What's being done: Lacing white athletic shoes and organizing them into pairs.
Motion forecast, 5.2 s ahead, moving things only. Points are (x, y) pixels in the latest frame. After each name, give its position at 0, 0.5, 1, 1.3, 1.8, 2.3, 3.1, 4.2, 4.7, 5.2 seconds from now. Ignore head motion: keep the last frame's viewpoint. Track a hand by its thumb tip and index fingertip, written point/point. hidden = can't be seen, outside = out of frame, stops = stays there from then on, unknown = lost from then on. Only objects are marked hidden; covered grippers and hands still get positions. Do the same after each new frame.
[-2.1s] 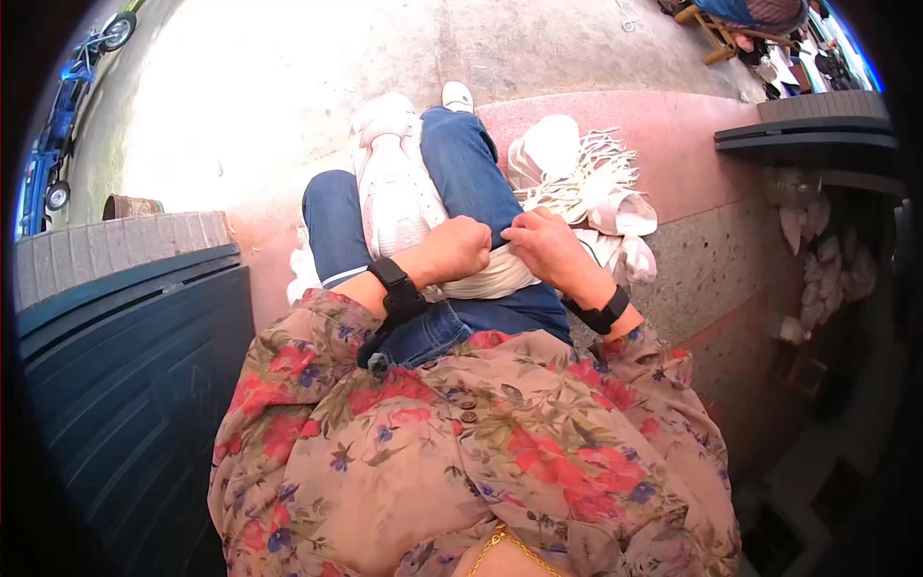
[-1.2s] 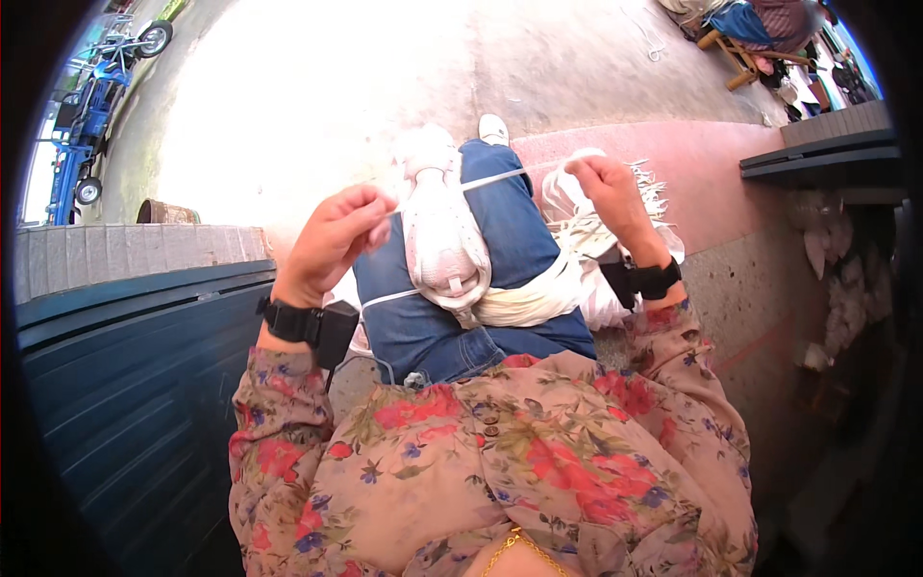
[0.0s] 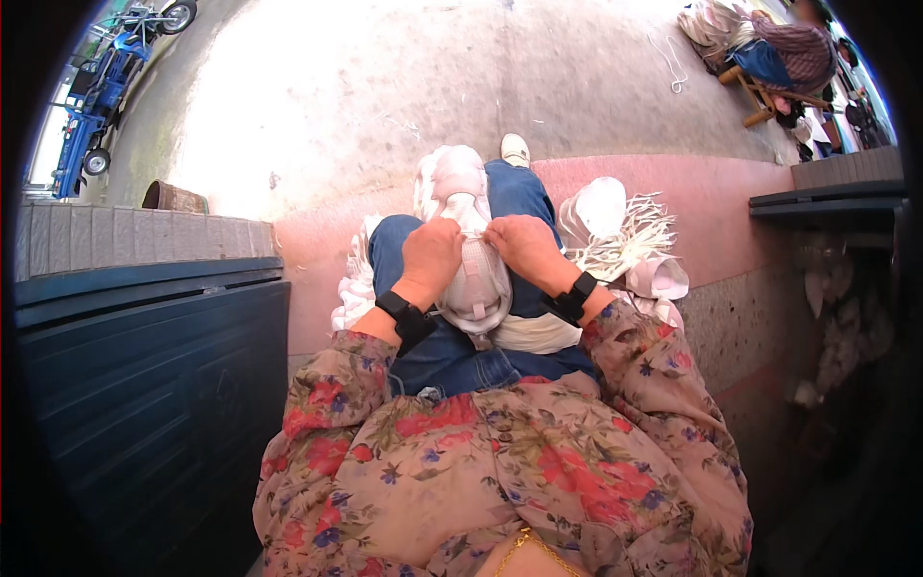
white shoelace: (475, 234) (470, 232) (468, 232) (461, 229) (458, 218) (457, 235) (463, 236) (456, 233) (460, 237) (471, 234)
right hand: (489, 235)/(494, 236) (487, 236)/(489, 235) (488, 236)/(483, 230) (483, 232)/(477, 226) (471, 237)/(465, 223) (648, 221)/(636, 208) (526, 237)/(517, 236) (483, 249)/(495, 236) (495, 244)/(498, 238) (491, 245)/(487, 238)

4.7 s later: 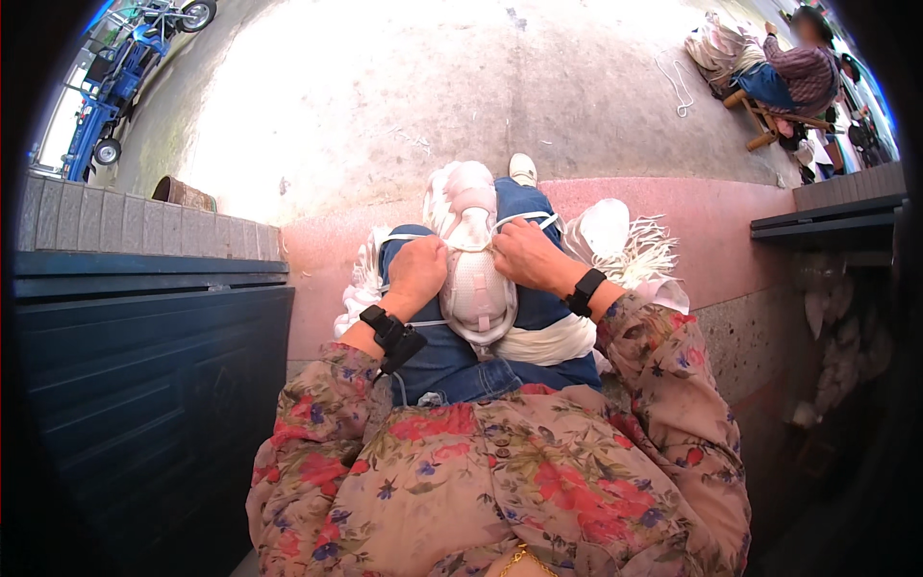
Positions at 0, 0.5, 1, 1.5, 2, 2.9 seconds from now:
left hand: (443, 246)/(439, 249) (456, 252)/(454, 251) (469, 268)/(455, 251) (457, 260)/(449, 254) (447, 261)/(443, 262) (477, 283)/(484, 270)
right hand: (502, 258)/(505, 253) (498, 258)/(494, 251) (497, 263)/(497, 259) (481, 220)/(483, 218) (461, 256)/(469, 258) (505, 289)/(509, 285)

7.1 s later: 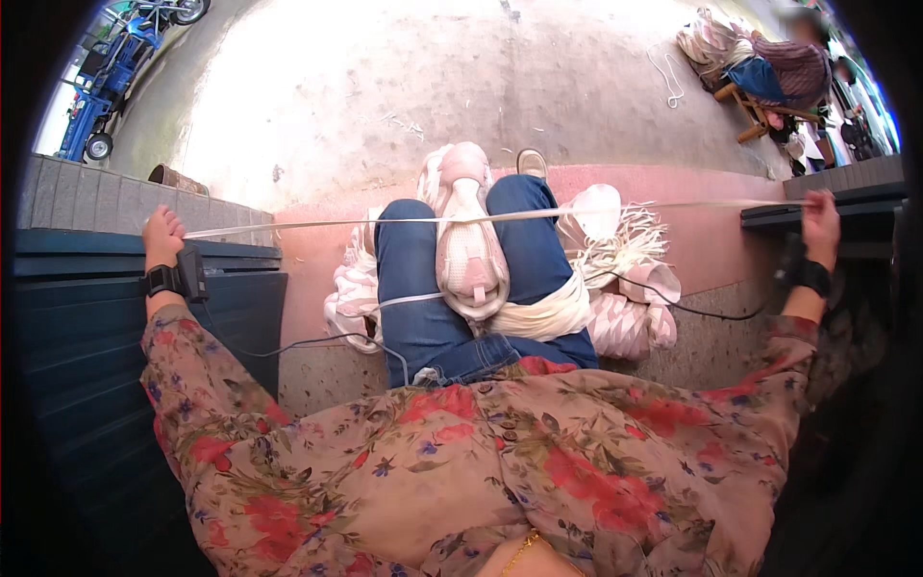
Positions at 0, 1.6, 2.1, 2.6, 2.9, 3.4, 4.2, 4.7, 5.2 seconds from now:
white shoelace: (466, 219) (472, 217) (482, 214) (494, 211) (475, 215) (480, 221) stops
left hand: (184, 177)/(179, 189) (461, 154)/(468, 165) (421, 184)/(424, 195) (378, 134)/(374, 150) (176, 177)/(177, 184) (448, 233)/(452, 239) (453, 225)/(447, 229) (463, 244)/(452, 231) (448, 242)/(451, 232)
right hand: (833, 191)/(830, 188) (494, 220)/(493, 215) unknown

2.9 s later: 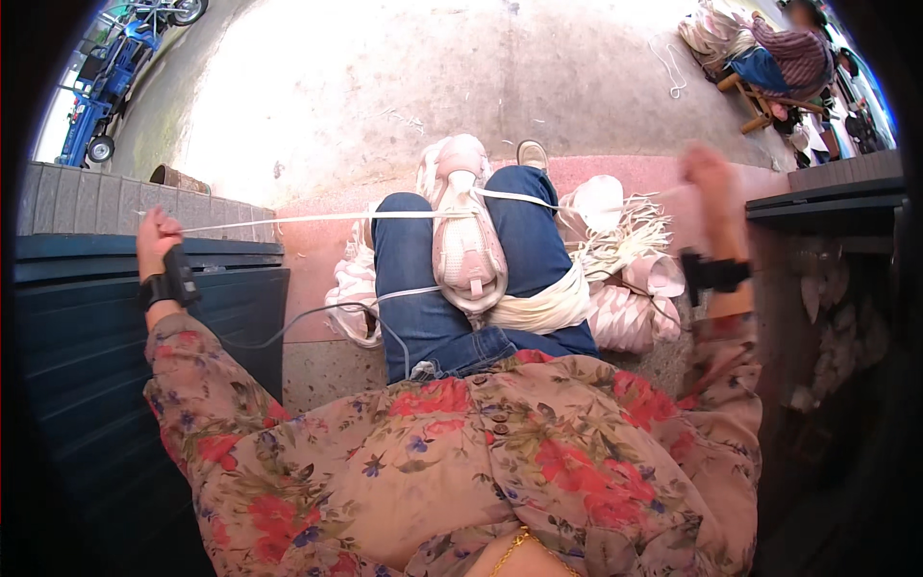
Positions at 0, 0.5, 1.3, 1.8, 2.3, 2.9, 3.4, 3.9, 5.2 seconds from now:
white shoelace: (459, 212) (466, 218) (465, 217) (466, 215) (465, 218) (480, 215) (477, 205) (502, 219) (488, 205)
left hand: (161, 196)/(163, 204) (434, 233)/(438, 237) (438, 224)/(432, 228) (450, 242)/(438, 230) (435, 241)/(437, 231) (469, 222)/(464, 212) (491, 190)/(486, 178) (432, 194)/(438, 179) (442, 193)/(443, 215)
right hand: (692, 161)/(686, 158) (504, 221)/(504, 223) (498, 225)/(497, 224) (490, 233)/(502, 228) (502, 234)/(498, 227) (493, 231)/(489, 227) (503, 204)/(490, 192) (768, 72)/(765, 104) unknown

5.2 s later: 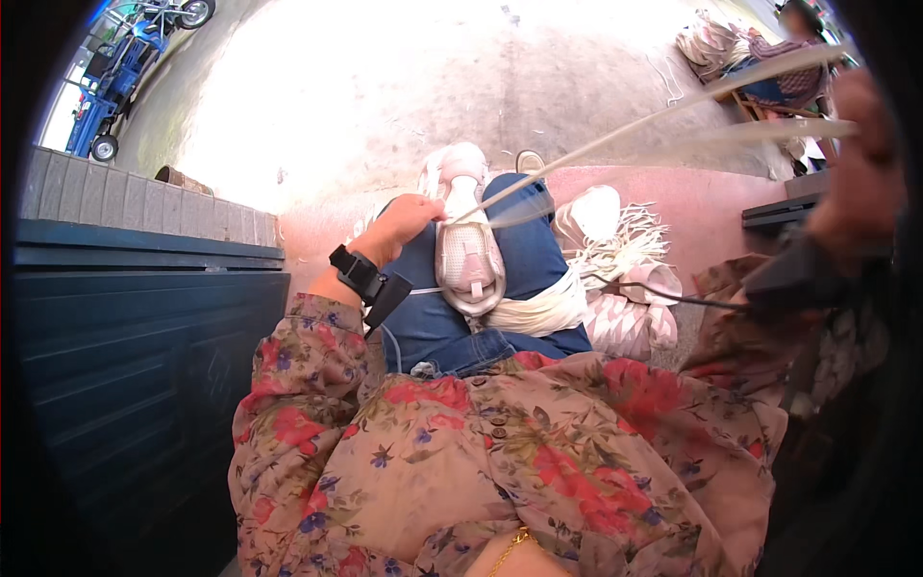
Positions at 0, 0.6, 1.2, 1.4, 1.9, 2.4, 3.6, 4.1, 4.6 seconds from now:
white shoelace: (483, 211) (481, 170) (457, 229) (458, 230) (456, 231) (456, 228) (470, 226) (472, 216) (537, 228)
left hand: (439, 199)/(440, 221) (451, 209)/(451, 228) (275, 179)/(283, 181) (411, 242)/(417, 245) (429, 246)/(428, 249) (430, 243)/(427, 245) (454, 227)/(445, 222) (467, 208)/(460, 205) (492, 220)/(486, 214)

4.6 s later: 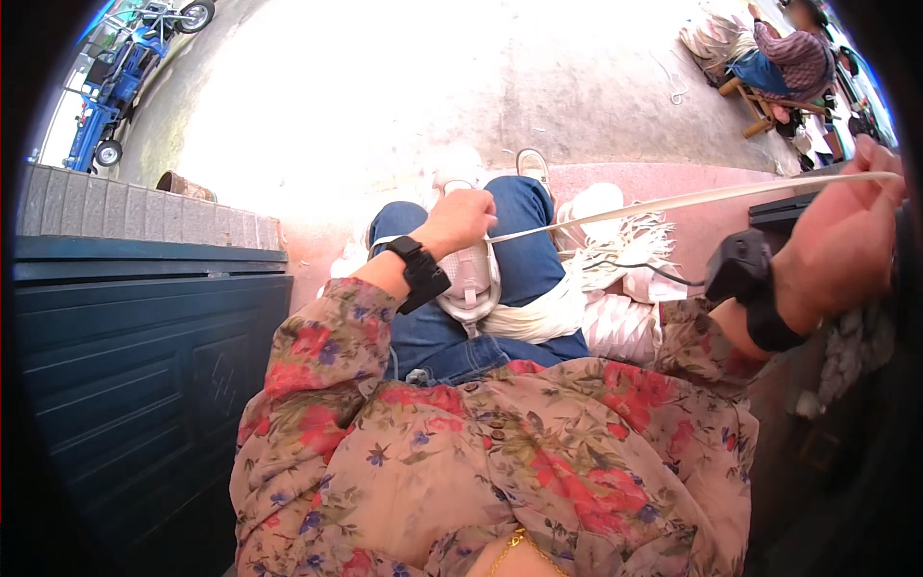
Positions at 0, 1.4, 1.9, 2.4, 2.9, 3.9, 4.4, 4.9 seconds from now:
white shoelace: (534, 231) (455, 235) (513, 245) (522, 244) (446, 245) (463, 236) (460, 237) (473, 235)
left hand: (487, 224)/(481, 217) (413, 229)/(422, 216) (441, 235)/(445, 232) (460, 243)/(462, 241) (168, 125)/(168, 145) (448, 258)/(440, 259) (459, 253)/(462, 257) (468, 241)/(460, 233)

